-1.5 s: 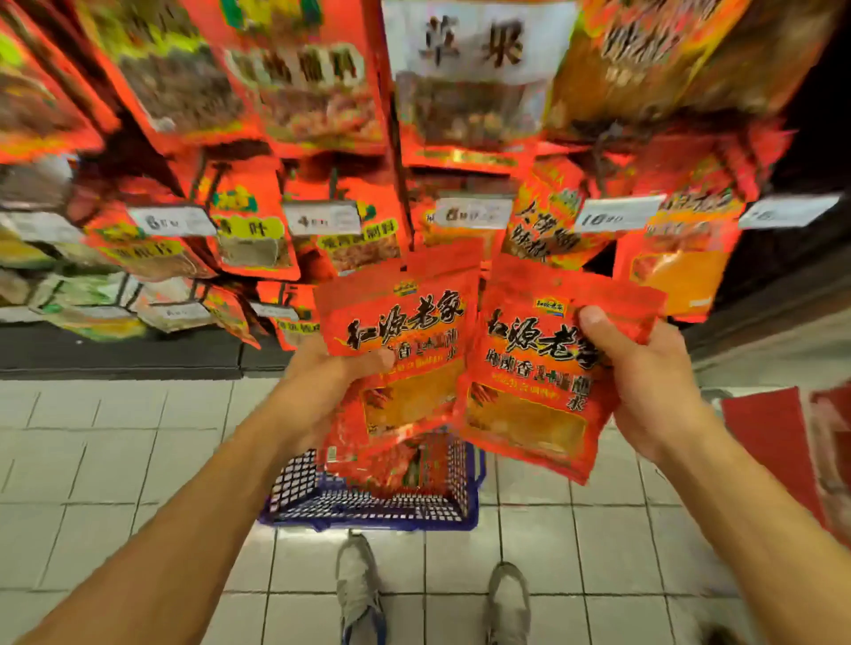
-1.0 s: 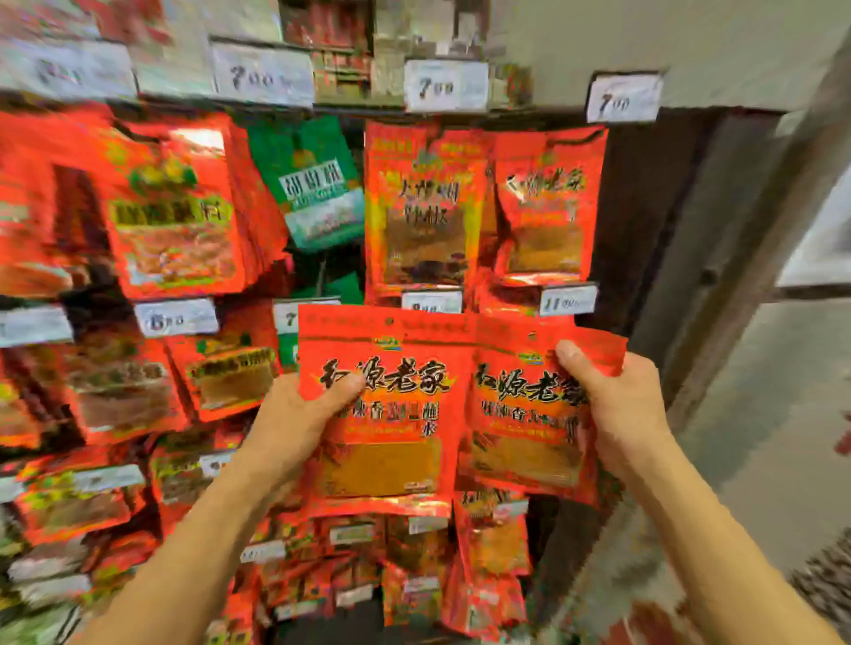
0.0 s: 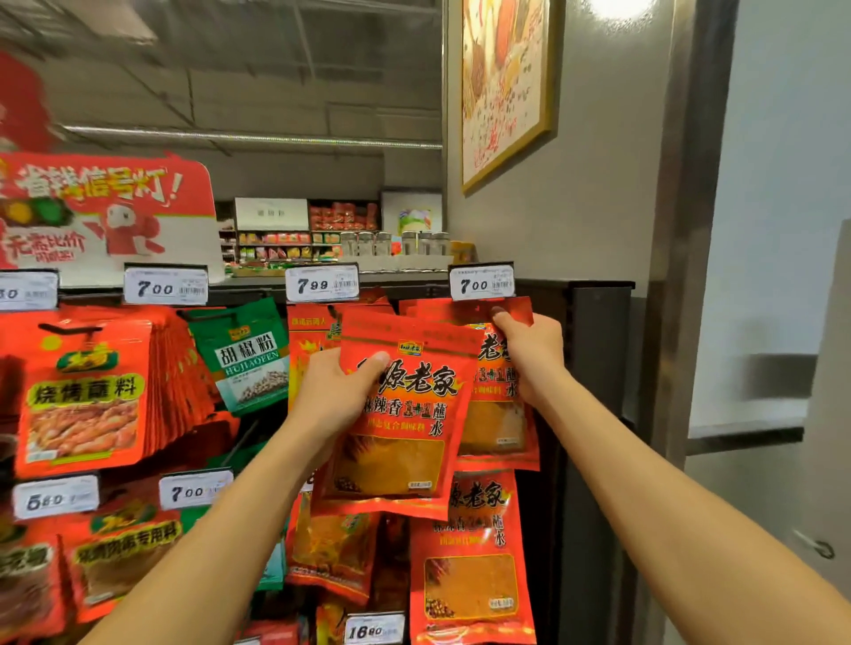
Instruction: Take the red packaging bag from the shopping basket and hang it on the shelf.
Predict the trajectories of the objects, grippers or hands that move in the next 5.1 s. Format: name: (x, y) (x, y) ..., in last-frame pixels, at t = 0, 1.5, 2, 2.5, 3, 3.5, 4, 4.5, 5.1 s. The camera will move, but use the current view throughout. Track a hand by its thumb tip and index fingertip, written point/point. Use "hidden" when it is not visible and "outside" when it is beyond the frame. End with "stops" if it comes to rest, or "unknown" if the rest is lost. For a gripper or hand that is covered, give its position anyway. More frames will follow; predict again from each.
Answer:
red seasoning bag: (399, 412) (450, 399) (472, 381) (470, 378) (467, 387) (448, 365) (445, 364) (445, 364) hidden
left hand: (383, 350)/(386, 363) (430, 331)/(435, 347) (452, 301)/(451, 327) (445, 308)/(447, 327) (447, 366)/(431, 369) (430, 355)/(408, 358) (370, 397)/(386, 402) outside outside
right hand: (492, 308)/(489, 319) (523, 319)/(508, 333) (498, 302)/(498, 331) (493, 301)/(494, 331) (495, 351)/(493, 369) (473, 340)/(477, 356) (516, 394)/(502, 404) outside outside

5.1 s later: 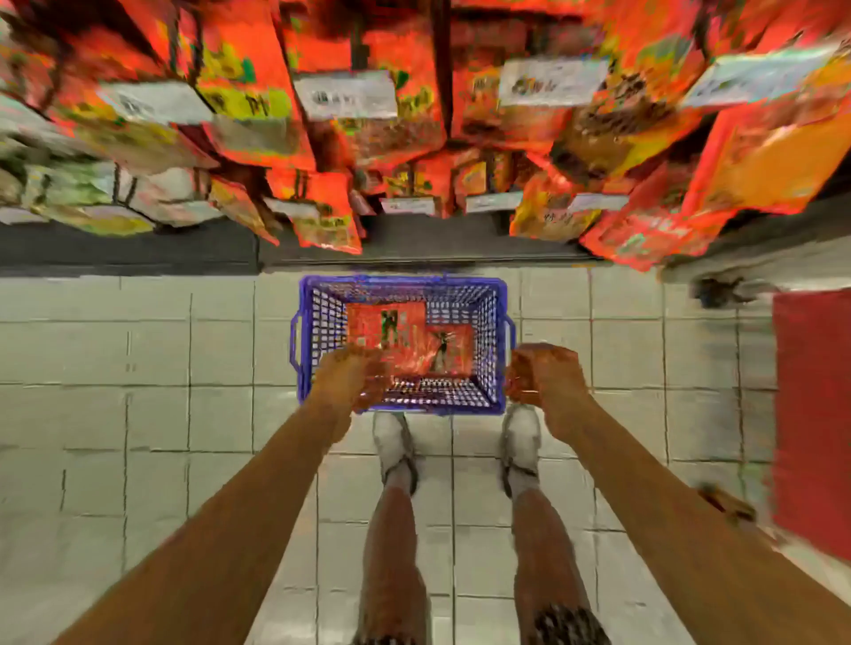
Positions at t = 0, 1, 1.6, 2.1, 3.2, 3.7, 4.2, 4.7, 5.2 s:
red seasoning bag: (392, 332) (401, 341) (438, 345) (445, 347) (471, 311) hidden hidden hidden hidden
left hand: (375, 362)/(384, 362) (385, 356)/(391, 347) (386, 370)/(380, 335) (374, 364)/(378, 326) (375, 314)/(382, 306) unknown
right hand: (510, 361)/(504, 365) (433, 361)/(432, 360) (439, 342)/(439, 339) (446, 338)/(443, 338) (483, 296)/(474, 300) unknown

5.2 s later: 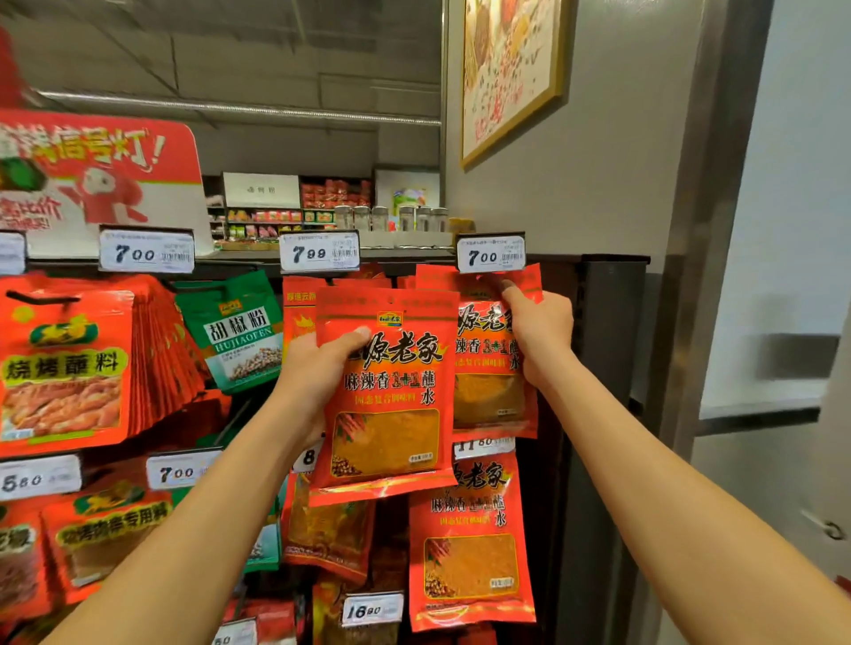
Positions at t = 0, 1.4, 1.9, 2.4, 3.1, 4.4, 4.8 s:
red seasoning bag: (386, 392) (471, 377) (479, 363) (472, 371) (461, 347) stops
left hand: (367, 331)/(369, 329) (452, 301)/(456, 318) (460, 279)/(458, 302) (427, 310)/(428, 339) (408, 326)/(415, 323) outside outside
right hand: (499, 280)/(496, 300) (526, 298)/(513, 315) (514, 282)/(514, 310) (501, 317)/(495, 338) (526, 332)/(521, 331) outside unknown

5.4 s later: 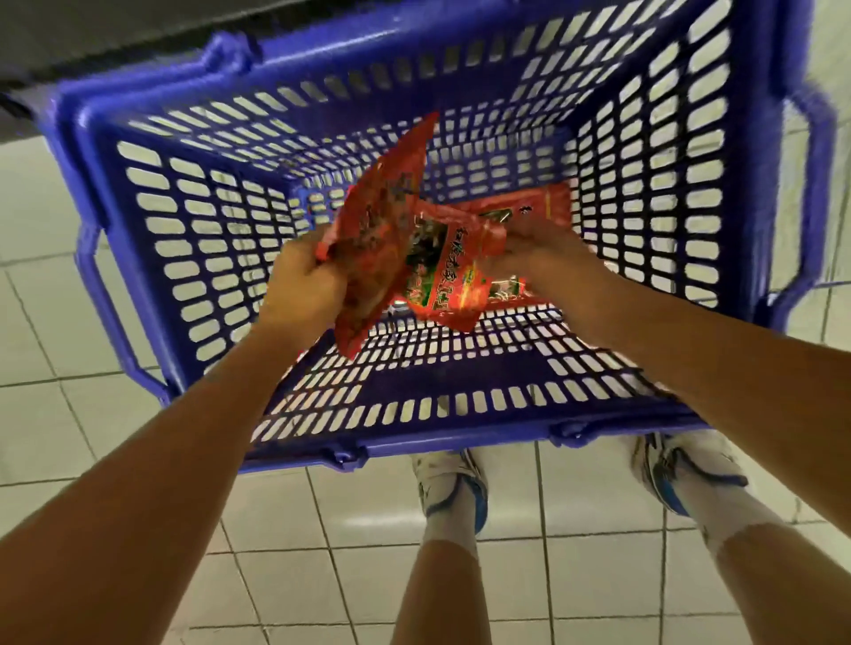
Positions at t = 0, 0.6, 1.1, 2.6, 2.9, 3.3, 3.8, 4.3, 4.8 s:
red seasoning bag: (379, 233) (547, 228) (572, 218) hidden hidden hidden hidden hidden hidden
red seasoning bag: (449, 263) (411, 254) (385, 246) hidden hidden hidden hidden hidden hidden
left hand: (374, 267)/(390, 242) (395, 319)/(405, 243) (373, 286)/(380, 277) unknown
right hand: (468, 274)/(478, 232) (556, 210)/(558, 213) (585, 197)/(583, 197) unknown

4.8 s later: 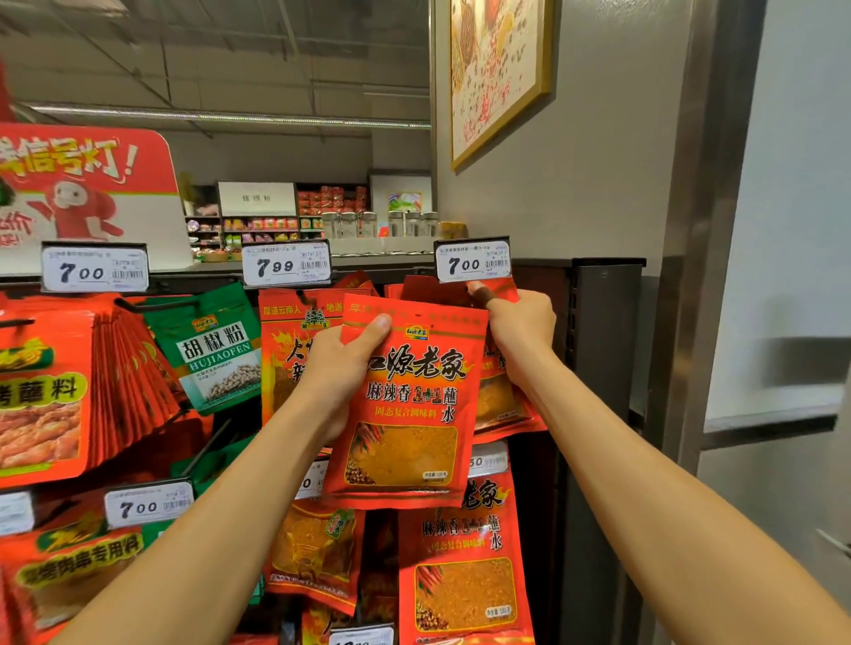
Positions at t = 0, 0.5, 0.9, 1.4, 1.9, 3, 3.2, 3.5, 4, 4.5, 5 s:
red seasoning bag: (406, 402) (416, 401) (421, 392) (420, 401) (419, 411) (468, 370) (467, 379) (464, 387) (445, 365) (437, 348) (437, 348)
left hand: (389, 318)/(394, 334) (398, 324)/(403, 341) (401, 315)/(404, 327) (402, 321)/(404, 334) (399, 334)/(403, 344) (444, 279)/(439, 305) (435, 290)/(427, 311) (433, 315)/(398, 313) (416, 315)/(389, 312) (397, 328)/(388, 324) (179, 583)/(202, 590)
right hand: (472, 280)/(476, 307) (478, 284)/(480, 307) (473, 278)/(479, 298) (471, 275)/(483, 303) (465, 287)/(473, 316) (492, 282)/(497, 290) (489, 288)/(494, 298) (494, 311)/(506, 315) (463, 305)/(478, 308) (508, 323)/(505, 319) (425, 580)/(407, 597)

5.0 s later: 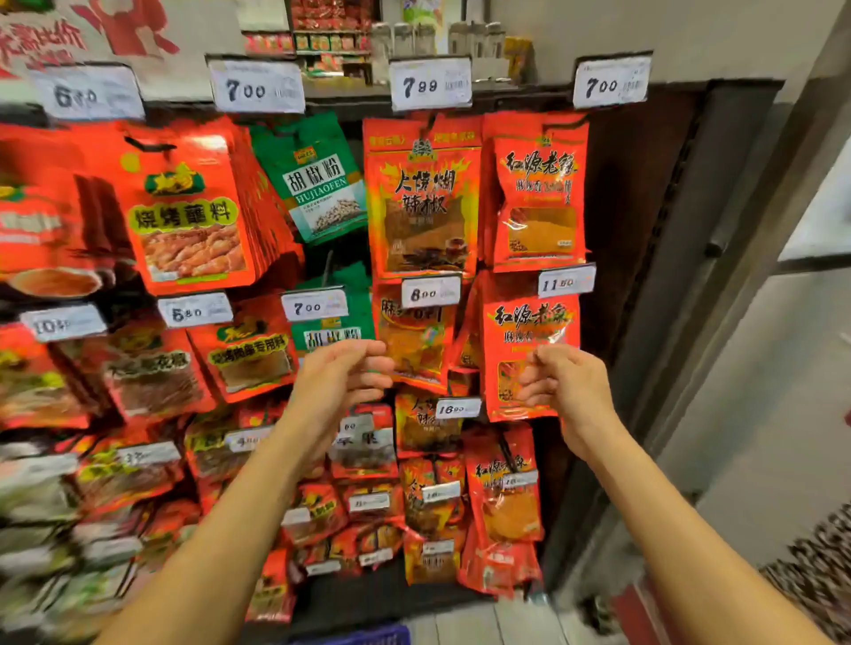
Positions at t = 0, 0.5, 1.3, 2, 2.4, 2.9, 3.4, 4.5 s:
red seasoning bag: hidden outside outside outside outside (442, 488) (491, 336) (587, 211)
left hand: (362, 359)/(380, 363) (321, 612)/(332, 613) outside outside outside (423, 491)/(426, 492) (471, 312)/(479, 313) (549, 127)/(546, 149)
right hand: (534, 364)/(523, 373) (438, 607)/(430, 614) outside outside (393, 637)/(392, 636) (465, 458)/(463, 455) (539, 261)/(534, 265) (604, 123)/(596, 146)

